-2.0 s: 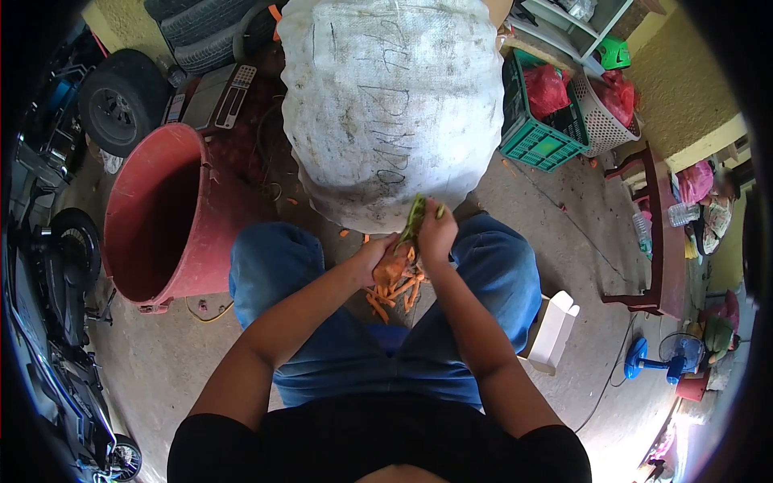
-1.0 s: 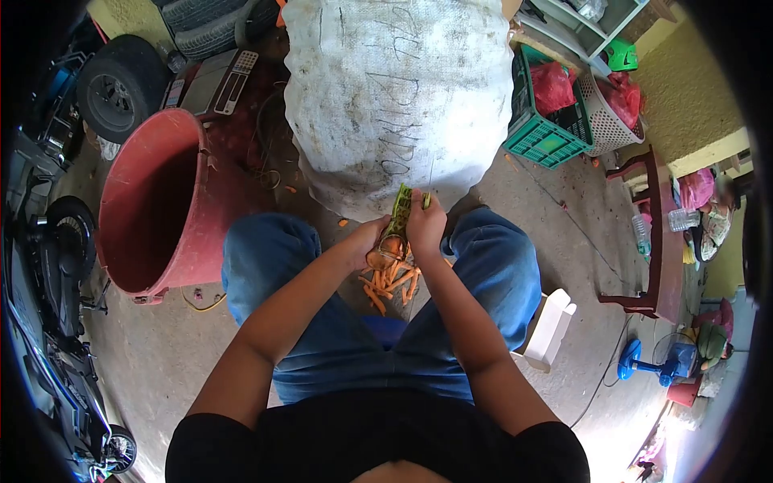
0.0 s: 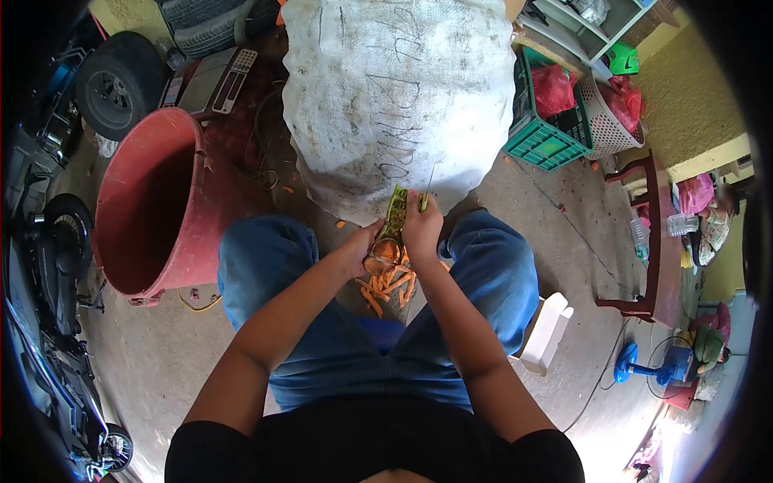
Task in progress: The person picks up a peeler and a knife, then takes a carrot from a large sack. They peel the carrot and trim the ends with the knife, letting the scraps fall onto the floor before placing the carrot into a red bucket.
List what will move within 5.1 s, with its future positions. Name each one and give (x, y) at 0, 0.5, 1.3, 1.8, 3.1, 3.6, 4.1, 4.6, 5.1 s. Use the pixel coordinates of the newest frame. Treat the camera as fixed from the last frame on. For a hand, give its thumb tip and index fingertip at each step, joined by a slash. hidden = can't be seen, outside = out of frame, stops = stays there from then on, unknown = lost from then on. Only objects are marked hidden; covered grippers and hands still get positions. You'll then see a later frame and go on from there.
green peeler: (394, 220) (448, 196) (393, 220) (449, 196) (471, 197) (388, 218) (447, 190) (387, 216) (385, 219)
small green-handled knife: (426, 196) (486, 192) (431, 193) (482, 193) (503, 197) (427, 193) (481, 186) (425, 189) (420, 193)
left hand: (382, 219)/(401, 232) (380, 222)/(391, 237) (378, 222)/(394, 235) (383, 234)/(398, 249) (385, 230)/(397, 250) (382, 221)/(393, 231) (386, 221)/(398, 242) (374, 212)/(389, 225) (379, 223)/(393, 231)
right hand: (412, 191)/(412, 207) (474, 179)/(464, 190) (414, 190)/(409, 207) (474, 181)/(469, 191) (498, 182)/(490, 191) (410, 189)/(406, 203) (473, 175)/(467, 187) (408, 186)/(402, 198) (404, 190)/(401, 199)

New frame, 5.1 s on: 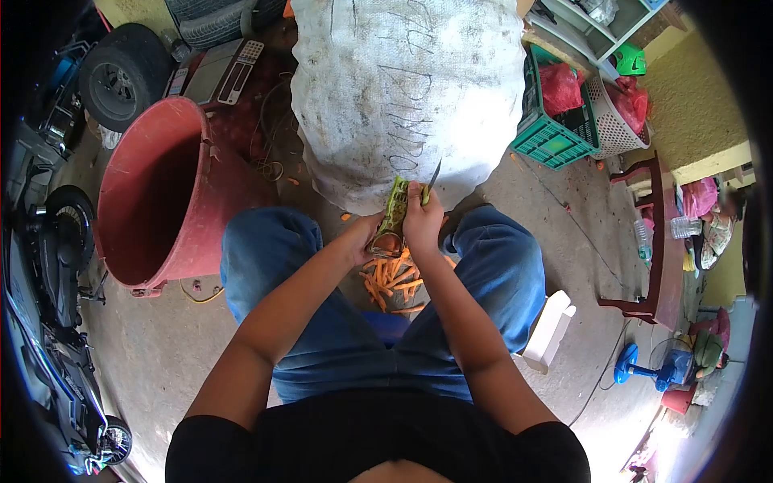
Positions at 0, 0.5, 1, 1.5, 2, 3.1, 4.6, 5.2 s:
green peeler: (394, 211) (394, 211) (456, 184) (388, 213) (477, 177) (456, 182) (395, 205) (451, 185)
small green-handled knife: (430, 186) (425, 192) (495, 179) (423, 186) (507, 179) (490, 181) (435, 181) (487, 183)
carrot: (383, 240) (385, 241) (382, 226) (379, 243) (394, 252) (394, 244) (383, 235) (390, 224)
left hand: (387, 215)/(401, 224) (389, 213)/(402, 224) (379, 201)/(393, 217) (386, 210)/(399, 221) (392, 222)/(400, 240) (390, 218)/(405, 232) (382, 202)/(400, 215) (389, 210)/(398, 219)
right hand: (414, 182)/(411, 192) (414, 184)/(413, 196) (482, 169)/(470, 178) (407, 181)/(403, 189) (500, 166)/(490, 174) (480, 167)/(472, 177) (418, 178)/(412, 191) (474, 168)/(464, 180)

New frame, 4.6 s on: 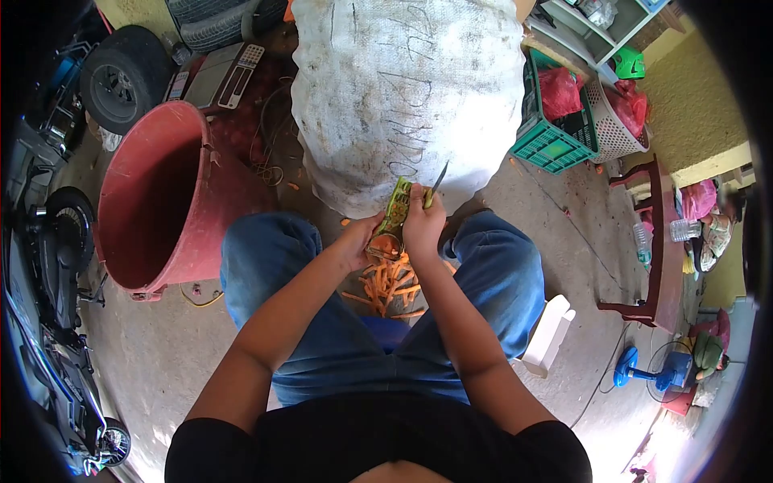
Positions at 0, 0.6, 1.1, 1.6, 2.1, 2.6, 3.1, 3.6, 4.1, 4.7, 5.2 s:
green peeler: (395, 211) (450, 191) (413, 252) (409, 250) (415, 252) (397, 256) (400, 247) (398, 247) (412, 260) (395, 241) (401, 249)
small green-handled knife: (435, 187) (486, 189) (410, 213) (413, 215) (419, 216) (416, 195) (406, 208) (396, 211) (401, 213) (406, 216) (399, 210)
carrot: (383, 242) (389, 230) (375, 207) (382, 213) (384, 240) (388, 224) (383, 214) (382, 209) (403, 239) (372, 205) (375, 206)
left hand: (382, 208)/(400, 221) (389, 217)/(398, 225) (373, 221)/(367, 208) (378, 230)/(377, 214) (396, 266)/(396, 253) (387, 236)/(392, 211) (382, 238)/(379, 218) (382, 230)/(376, 212) (409, 259)/(410, 239) (382, 236)/(378, 227) (376, 232)/(375, 221)
right hand: (417, 185)/(412, 197) (474, 175)/(464, 187) (407, 219)/(419, 226) (406, 218)/(416, 227) (412, 226)/(421, 235) (396, 215)/(386, 214) (401, 216)/(407, 218) (404, 225)/(411, 223) (404, 230)/(410, 233) (393, 219)/(403, 228) (397, 218)/(408, 222)

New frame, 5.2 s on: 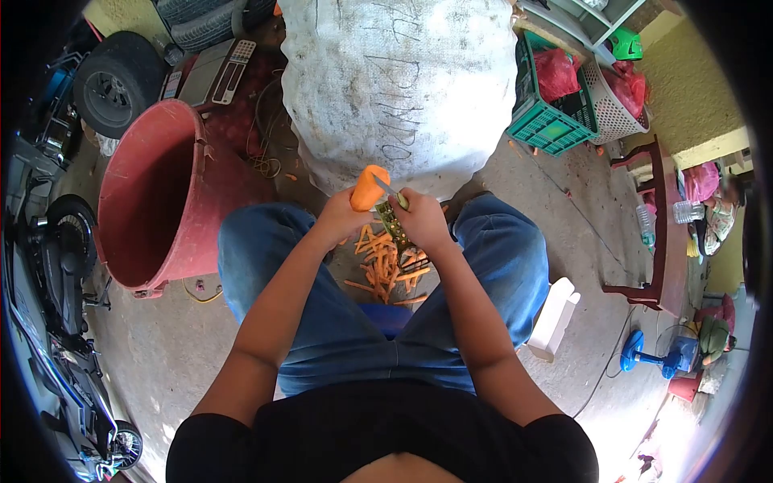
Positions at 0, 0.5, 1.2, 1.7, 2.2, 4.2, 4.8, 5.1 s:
green peeler: (396, 232) (414, 234) (402, 224) (421, 215) (427, 226) hidden (421, 208) (395, 217)
small green-handled knife: (393, 193) (415, 188) (411, 191) (435, 184) (431, 193) hidden (463, 175) (441, 175)
carrot: (368, 190) (388, 218) (365, 196) (129, 172) hidden hidden hidden hidden
large thick carrot: hidden hidden hidden hidden hidden hidden (365, 211) (381, 224)
left hand: (370, 216)/(369, 205) (383, 243)/(387, 229) (365, 215)/(361, 200) (128, 187)/(120, 163) outside unknown
right hand: (391, 200)/(403, 204) (413, 195)/(419, 202) (400, 192)/(411, 202) (424, 182)/(431, 195) (425, 195)/(435, 205) unknown

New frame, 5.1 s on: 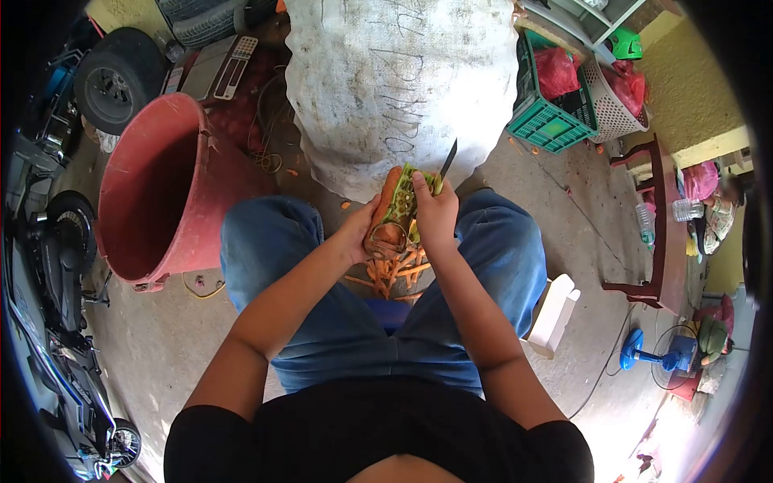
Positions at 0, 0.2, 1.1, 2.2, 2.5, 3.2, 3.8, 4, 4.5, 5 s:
green peeler: (399, 208) (396, 208) (449, 174) (415, 180) (391, 197) (381, 194) (418, 171) (385, 192) (444, 162) (394, 184)
small green-handled knife: (444, 167) (439, 170) (493, 163) (465, 156) (423, 175) (414, 171) (465, 148) (419, 168) (484, 153) (426, 164)
right hand: (418, 172)/(419, 180) (413, 175)/(415, 180) (473, 154)/(466, 163) (440, 155)/(436, 162) (418, 161)/(417, 168) (402, 161)/(401, 169) (442, 147)/(435, 155) (406, 158)/(405, 166) (471, 142)/(463, 152) (424, 151)/(427, 160)

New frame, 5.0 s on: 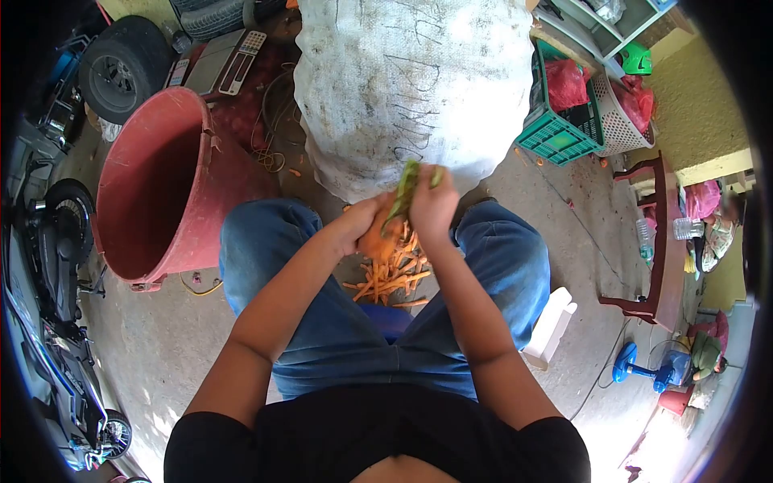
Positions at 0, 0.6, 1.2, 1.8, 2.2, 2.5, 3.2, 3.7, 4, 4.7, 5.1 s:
green peeler: (402, 197) (391, 204) (473, 166) (389, 205) (471, 166) (430, 180) (499, 166) (386, 207) (447, 169) (387, 204) (490, 163)
small green-handled knife: (436, 178) (440, 170) (508, 164) (434, 176) (504, 163) (480, 160) (534, 166) (418, 186) (481, 162) (418, 179) (526, 162)
large thick carrot: (380, 229) (377, 234) (396, 237) (373, 226) (398, 254) (385, 220) (395, 246) (373, 217) (394, 239) (375, 209) (394, 232)
left hand: (388, 200)/(403, 212) (384, 199)/(403, 215) (386, 207)/(408, 228) (376, 192)/(400, 200) (396, 218)/(413, 240) (384, 198)/(401, 216) (393, 212)/(410, 232) (372, 191)/(396, 200) (392, 206)/(408, 230) (365, 190)/(388, 197) (394, 210)/(407, 225)
right hand: (435, 164)/(436, 173) (420, 169)/(417, 175) (498, 154)/(490, 164) (415, 172)/(410, 180) (492, 154)/(486, 163) (458, 158)/(450, 165) (520, 152)/(509, 159) (408, 171)/(408, 179) (471, 152)/(467, 160) (407, 170)/(407, 178) (513, 150)/(502, 159)

